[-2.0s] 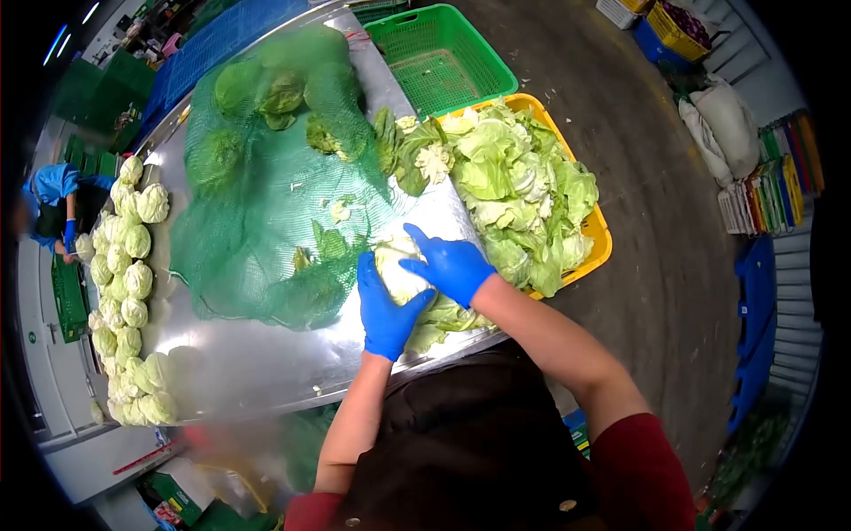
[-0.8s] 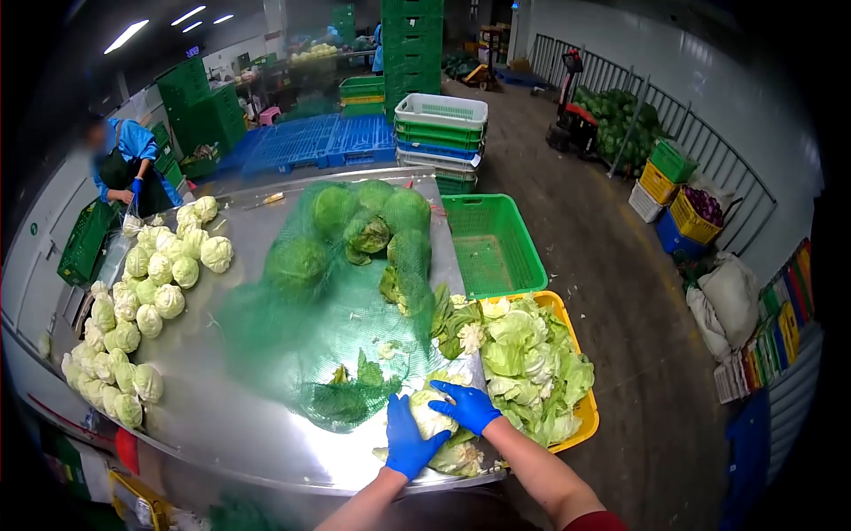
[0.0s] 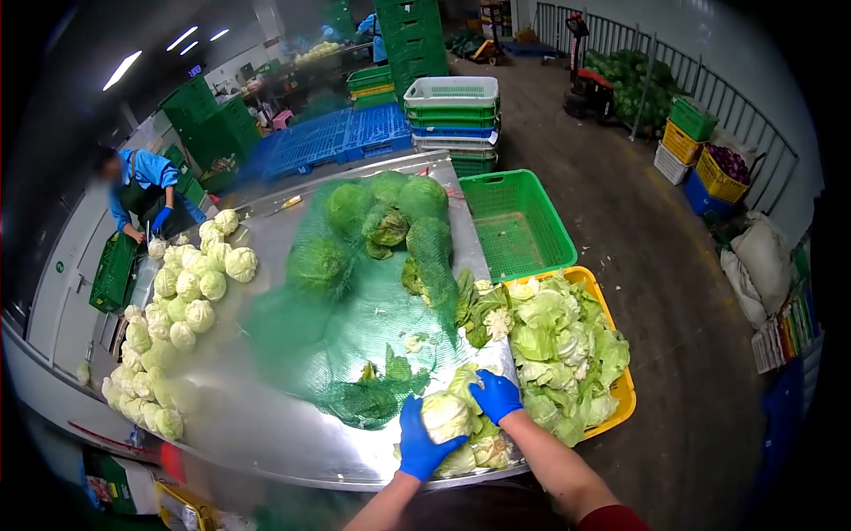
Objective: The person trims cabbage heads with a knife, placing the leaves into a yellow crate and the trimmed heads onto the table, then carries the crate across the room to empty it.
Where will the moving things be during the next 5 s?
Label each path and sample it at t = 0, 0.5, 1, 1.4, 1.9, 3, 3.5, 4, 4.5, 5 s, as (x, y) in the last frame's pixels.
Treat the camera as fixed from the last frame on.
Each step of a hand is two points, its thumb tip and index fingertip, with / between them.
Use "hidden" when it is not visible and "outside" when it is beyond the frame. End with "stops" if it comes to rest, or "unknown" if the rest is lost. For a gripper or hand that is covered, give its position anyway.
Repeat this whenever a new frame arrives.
pale cabbage head: (444, 418) (451, 414) (462, 400) (470, 405) (451, 420) (434, 448) (423, 450) (425, 433) (444, 400) (448, 397)
wooden-handled knife: hidden hidden (487, 382) (479, 387) (468, 393) (439, 423) (445, 407) (451, 390) (457, 374) (444, 380)
left hand: (464, 438)/(420, 403) (461, 435)/(428, 394) (481, 424)/(436, 383) (486, 428)/(448, 388) (470, 438)/(430, 405) (438, 463)/(411, 428) (424, 456)/(404, 428) (394, 428)/(427, 426) (457, 422)/(421, 385) (466, 415)/(427, 381)
right hand: (471, 387)/(478, 375) (455, 406)/(462, 387) (486, 398)/(502, 373) (487, 385)/(492, 377) (467, 416)/(477, 375) (435, 438)/(434, 423) (439, 436)/(452, 417) (450, 424)/(457, 391) (458, 400)/(474, 365) (462, 398)/(471, 379)

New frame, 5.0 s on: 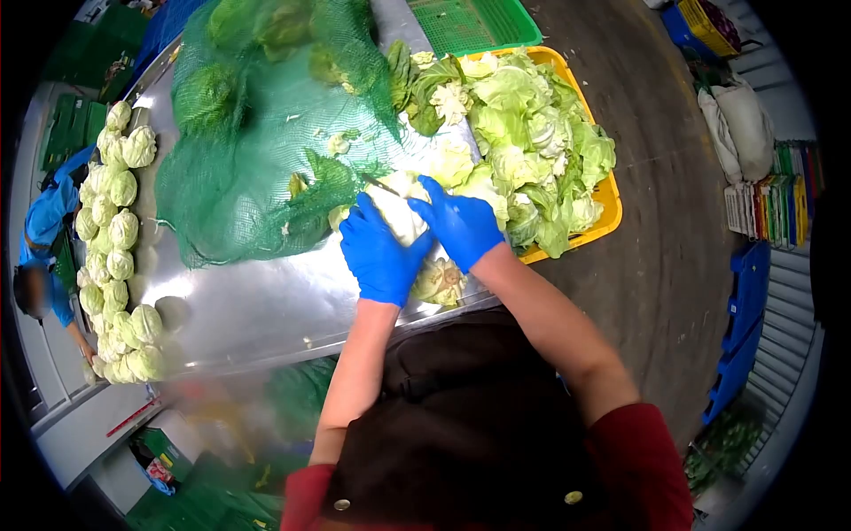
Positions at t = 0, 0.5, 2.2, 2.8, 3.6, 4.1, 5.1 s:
pale cabbage head: (398, 212) (376, 271) (351, 310) (353, 310) (339, 311) (192, 325) (101, 268)
wooden-handled knife: (388, 189) (448, 180) (362, 256) (363, 287) (394, 240) (407, 221) (408, 217)
left hand: (428, 234)/(363, 195) (396, 298)/(336, 268) (291, 304)/(338, 269) (304, 307)/(335, 266) (378, 316)/(348, 284) (193, 318)/(187, 300) (88, 282)/(95, 261)
right hand: (418, 211)/(426, 181) (452, 204)/(467, 183) (375, 307)/(377, 259) (395, 296)/(378, 253) (403, 258)/(392, 232) (411, 240)/(409, 251) (410, 242)/(410, 253)

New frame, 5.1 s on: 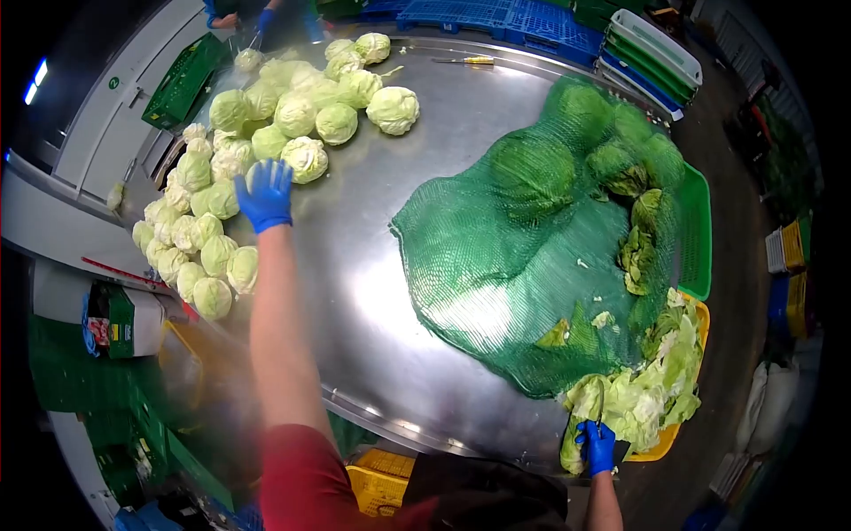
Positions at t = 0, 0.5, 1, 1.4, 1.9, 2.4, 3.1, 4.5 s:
wooden-handled knife: (600, 405) (601, 414) (667, 387) (688, 443) (671, 434) (654, 433) hidden (650, 483)
bunch of pale cabbage leaves: (612, 409) (612, 409) (619, 408) (666, 426) (674, 424) hidden hidden hidden
bunch of dark green leaves: (661, 323) (661, 323) (661, 323) (661, 323) (668, 318) (679, 355) (665, 383) (651, 443)
left hand: (235, 176)/(259, 161) (516, 375)/(522, 348) (585, 454)/(619, 415) (656, 450)/(682, 425) (662, 350)/(676, 313) (681, 360)/(688, 350) (666, 393)/(667, 375) (647, 450)/(654, 435)
right hand: (590, 423)/(582, 429) (589, 428)/(584, 427) (638, 414)/(660, 399) (682, 434)/(684, 435) (660, 428)/(665, 423) (642, 431)/(640, 428) (634, 415)/(633, 413) (636, 479)/(637, 477)

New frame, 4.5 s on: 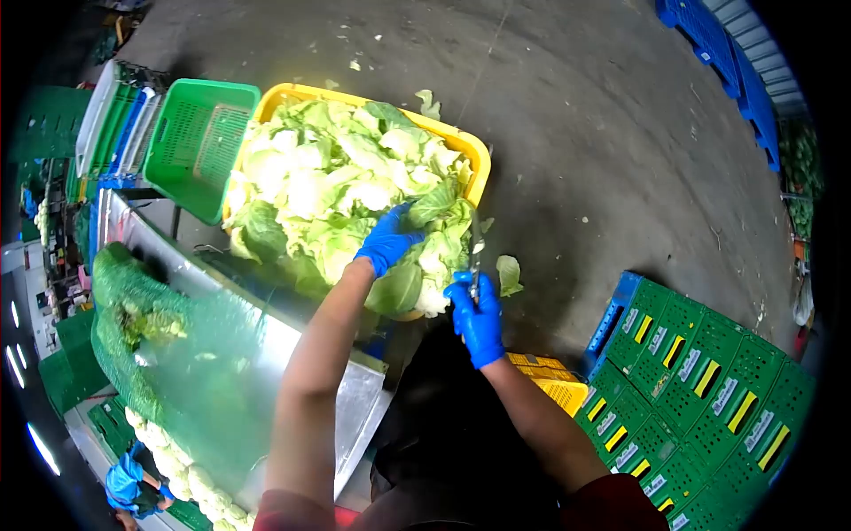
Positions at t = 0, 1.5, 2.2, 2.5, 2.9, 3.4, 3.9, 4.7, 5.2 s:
wooden-handled knife: (475, 259) hidden hidden hidden hidden hidden (294, 426) stops
large pale cabbage leaf: (508, 275) (508, 275) (524, 273) (579, 258) (521, 180) (453, 244) (402, 219) hidden hidden
left hand: (426, 233)/(413, 205) (513, 337)/(504, 320) (517, 328)/(510, 314) (525, 328)/(503, 313) (465, 290)/(414, 293) (425, 244)/(382, 232) (398, 241)/(361, 249) (388, 201)/(362, 220) (400, 194)/(372, 207)
right hand: (452, 290)/(455, 281) (538, 309)/(538, 315) (528, 285)/(523, 285) (593, 263)/(589, 264) (559, 199)/(551, 195) (439, 219)/(440, 218) (410, 185)/(396, 187) (439, 97)/(432, 88) (436, 116)/(432, 112)

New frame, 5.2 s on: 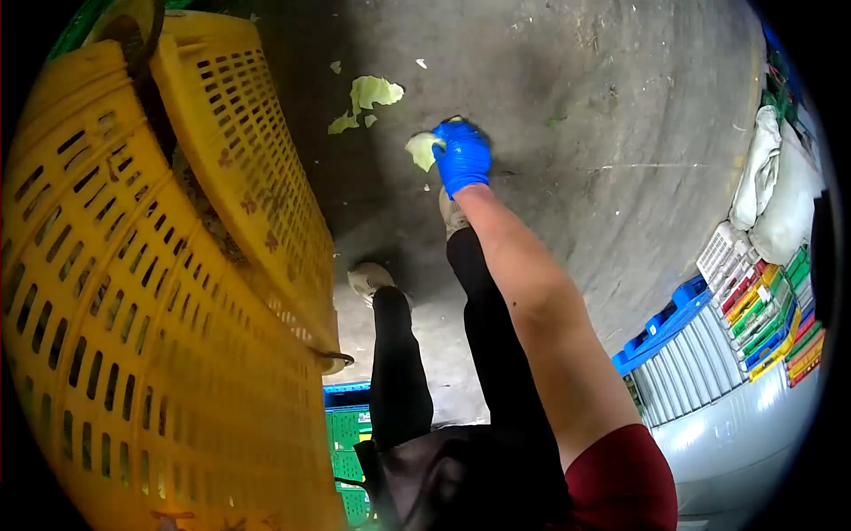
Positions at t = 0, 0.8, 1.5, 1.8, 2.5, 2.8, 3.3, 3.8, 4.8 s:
yellow crate of cabbage leaves: (146, 345) (146, 345) (146, 345) (131, 333) (119, 430) (115, 415) (108, 425) (123, 370) (245, 417)
cabbage leaf scraps: (425, 147) (431, 298) hidden hidden hidden hidden hidden hidden hidden
left hand: (207, 452)/(160, 456) (203, 490)/(155, 499) outside (285, 468)/(277, 445) outside (255, 525)/outside outside (253, 506)/(251, 484) (311, 495)/(303, 477)
right hand: (431, 148)/(437, 132) (454, 320)/(467, 279) unknown

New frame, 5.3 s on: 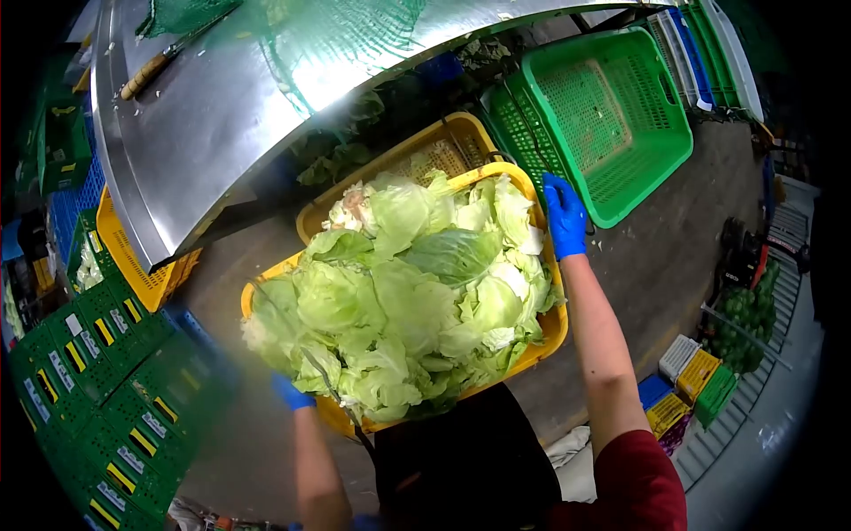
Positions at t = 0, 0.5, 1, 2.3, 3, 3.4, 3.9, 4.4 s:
yellow crate of cabbage leaves: (403, 295) (405, 301) (405, 300) (416, 282) (428, 284) (423, 274) (415, 272) (405, 285)
right hand: (546, 188)/(546, 181) (576, 270)/(577, 273) (519, 316)/(525, 318) (556, 261)/(556, 258) (549, 268)/(550, 261) (546, 272)/(553, 261) (551, 267)/(555, 261) (540, 230)/(527, 251)

